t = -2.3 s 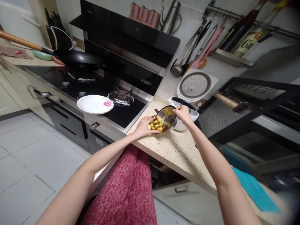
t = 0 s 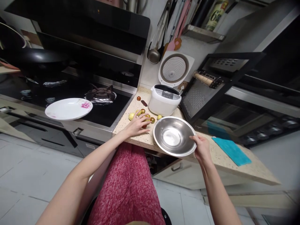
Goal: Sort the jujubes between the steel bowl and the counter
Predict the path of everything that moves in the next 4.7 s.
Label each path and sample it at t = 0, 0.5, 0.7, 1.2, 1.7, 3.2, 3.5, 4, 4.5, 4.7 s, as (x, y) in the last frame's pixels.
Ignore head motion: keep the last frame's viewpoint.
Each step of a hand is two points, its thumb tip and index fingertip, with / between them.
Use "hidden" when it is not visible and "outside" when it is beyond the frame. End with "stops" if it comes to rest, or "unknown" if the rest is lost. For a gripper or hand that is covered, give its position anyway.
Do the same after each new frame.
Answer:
steel bowl: (174, 136) (184, 135) (176, 143) (158, 140) stops
yellow-green jujube: (159, 117) (159, 117) (159, 117) (159, 117) (168, 120) (172, 127) (170, 131) stops
left hand: (150, 131)/(153, 124) (147, 124)/(151, 119) (146, 124)/(150, 118) (143, 125)/(149, 121) (143, 129)/(150, 125) stops
right hand: (190, 137)/(191, 139) (197, 140)/(199, 142) (190, 145)/(192, 146) (170, 138)/(173, 142) (167, 116)/(165, 117) (163, 133)/(157, 130) (162, 136)/(157, 136) (162, 138)/(157, 137) (161, 139)/(157, 135) (163, 132)/(160, 129)

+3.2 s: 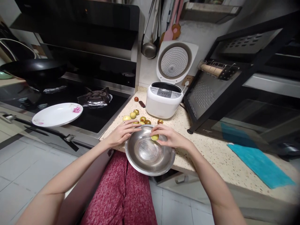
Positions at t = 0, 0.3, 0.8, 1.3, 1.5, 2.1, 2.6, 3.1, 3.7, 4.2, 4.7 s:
yellow-green jujube: (155, 137) (155, 141) (154, 144) (154, 143) stops
red jujube with yellow patch: (160, 122) (160, 122) (160, 122) (160, 122) (160, 122) (159, 121) (159, 121) (162, 119) (154, 144) (153, 151) (153, 150)
right hand: (156, 140)/(149, 137) (156, 143)/(150, 143) (156, 146)/(150, 145) (154, 147)/(150, 143) (156, 139)/(152, 135) (160, 124)/(155, 121) (159, 125)/(156, 123) (162, 122)/(156, 118) (155, 149)/(150, 145) (154, 153)/(152, 155) (155, 151)/(152, 150)

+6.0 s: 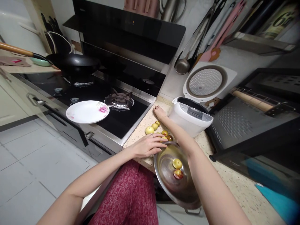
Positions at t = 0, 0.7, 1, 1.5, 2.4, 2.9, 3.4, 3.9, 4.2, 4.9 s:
steel bowl: (178, 175) (178, 175) (178, 175) (178, 175) (178, 175) (178, 175) (179, 174) (176, 174) (172, 174) (172, 174)
dark red jujube: hidden (158, 114) (173, 132) (187, 156) (182, 182) (179, 182) stops
left hand: (161, 151)/(168, 148) (161, 151)/(168, 148) (161, 151)/(168, 148) (159, 151)/(169, 147) (161, 150)/(169, 147) (154, 130)/(156, 128) (158, 154)/(167, 149) (154, 182)/(161, 165) (149, 185)/(157, 165) (149, 184)/(163, 164)
right hand: (156, 111)/(153, 111) (162, 118)/(155, 114) (174, 139)/(168, 130) (178, 157)/(173, 149) (174, 185)/(167, 179) (174, 157)/(173, 158) (182, 142)/(178, 141) (176, 142)/(172, 136) (173, 143)/(167, 136) (174, 142)/(170, 137)

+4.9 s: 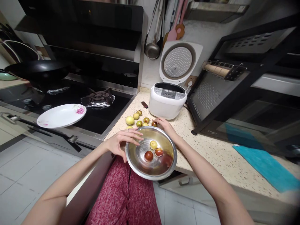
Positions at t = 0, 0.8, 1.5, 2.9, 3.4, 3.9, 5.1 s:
brown-speckled green jujube: (154, 124) (148, 140) (147, 145) (141, 148) stops
yellow and red mottled jujube: (146, 121) (146, 121) (146, 121) (146, 121) (147, 119) (153, 120) (148, 144)
right hand: (155, 126)/(151, 122) (149, 145)/(143, 138) (148, 148)/(142, 144) (147, 126)/(142, 118) (147, 122)/(143, 118) (154, 124)/(148, 117) (149, 147)/(143, 145)

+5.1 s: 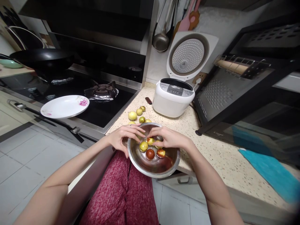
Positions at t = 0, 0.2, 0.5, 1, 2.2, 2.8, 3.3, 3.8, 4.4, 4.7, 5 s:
green and brown mottled jujube: (142, 109) (142, 109) (142, 109) (142, 109) (156, 116) (152, 145) stops
left hand: (129, 161)/(142, 144) (130, 161)/(143, 143) (131, 160)/(145, 141) (130, 161)/(143, 142) (131, 160)/(143, 143) (131, 160)/(143, 143) (131, 160)/(142, 143) (127, 151)/(145, 136) (142, 115)/(143, 111) (140, 116)/(143, 113) (145, 114)/(146, 108)
right hand: (151, 144)/(144, 142) (151, 139)/(145, 136) (157, 120)/(152, 119) (154, 118)/(152, 119) (157, 121)/(154, 114) (153, 150)/(146, 146) (152, 150)/(146, 148) (151, 139)/(147, 138) stops

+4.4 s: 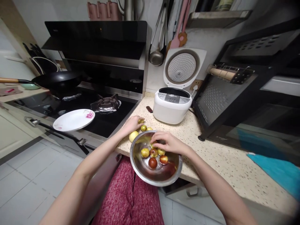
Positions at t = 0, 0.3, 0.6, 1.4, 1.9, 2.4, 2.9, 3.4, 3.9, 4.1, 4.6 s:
yellow-green jujube: (141, 121) (141, 121) (143, 118) (145, 158) stops
left hand: (143, 124)/(145, 120) (142, 125)/(145, 121) (146, 122)/(147, 116) (145, 164)/(156, 163) (145, 163)/(152, 168) (145, 128)/(148, 126) (144, 130)/(148, 124) (144, 129)/(147, 127) (144, 130)/(147, 127) (144, 131)/(147, 128) (146, 128)/(146, 122)

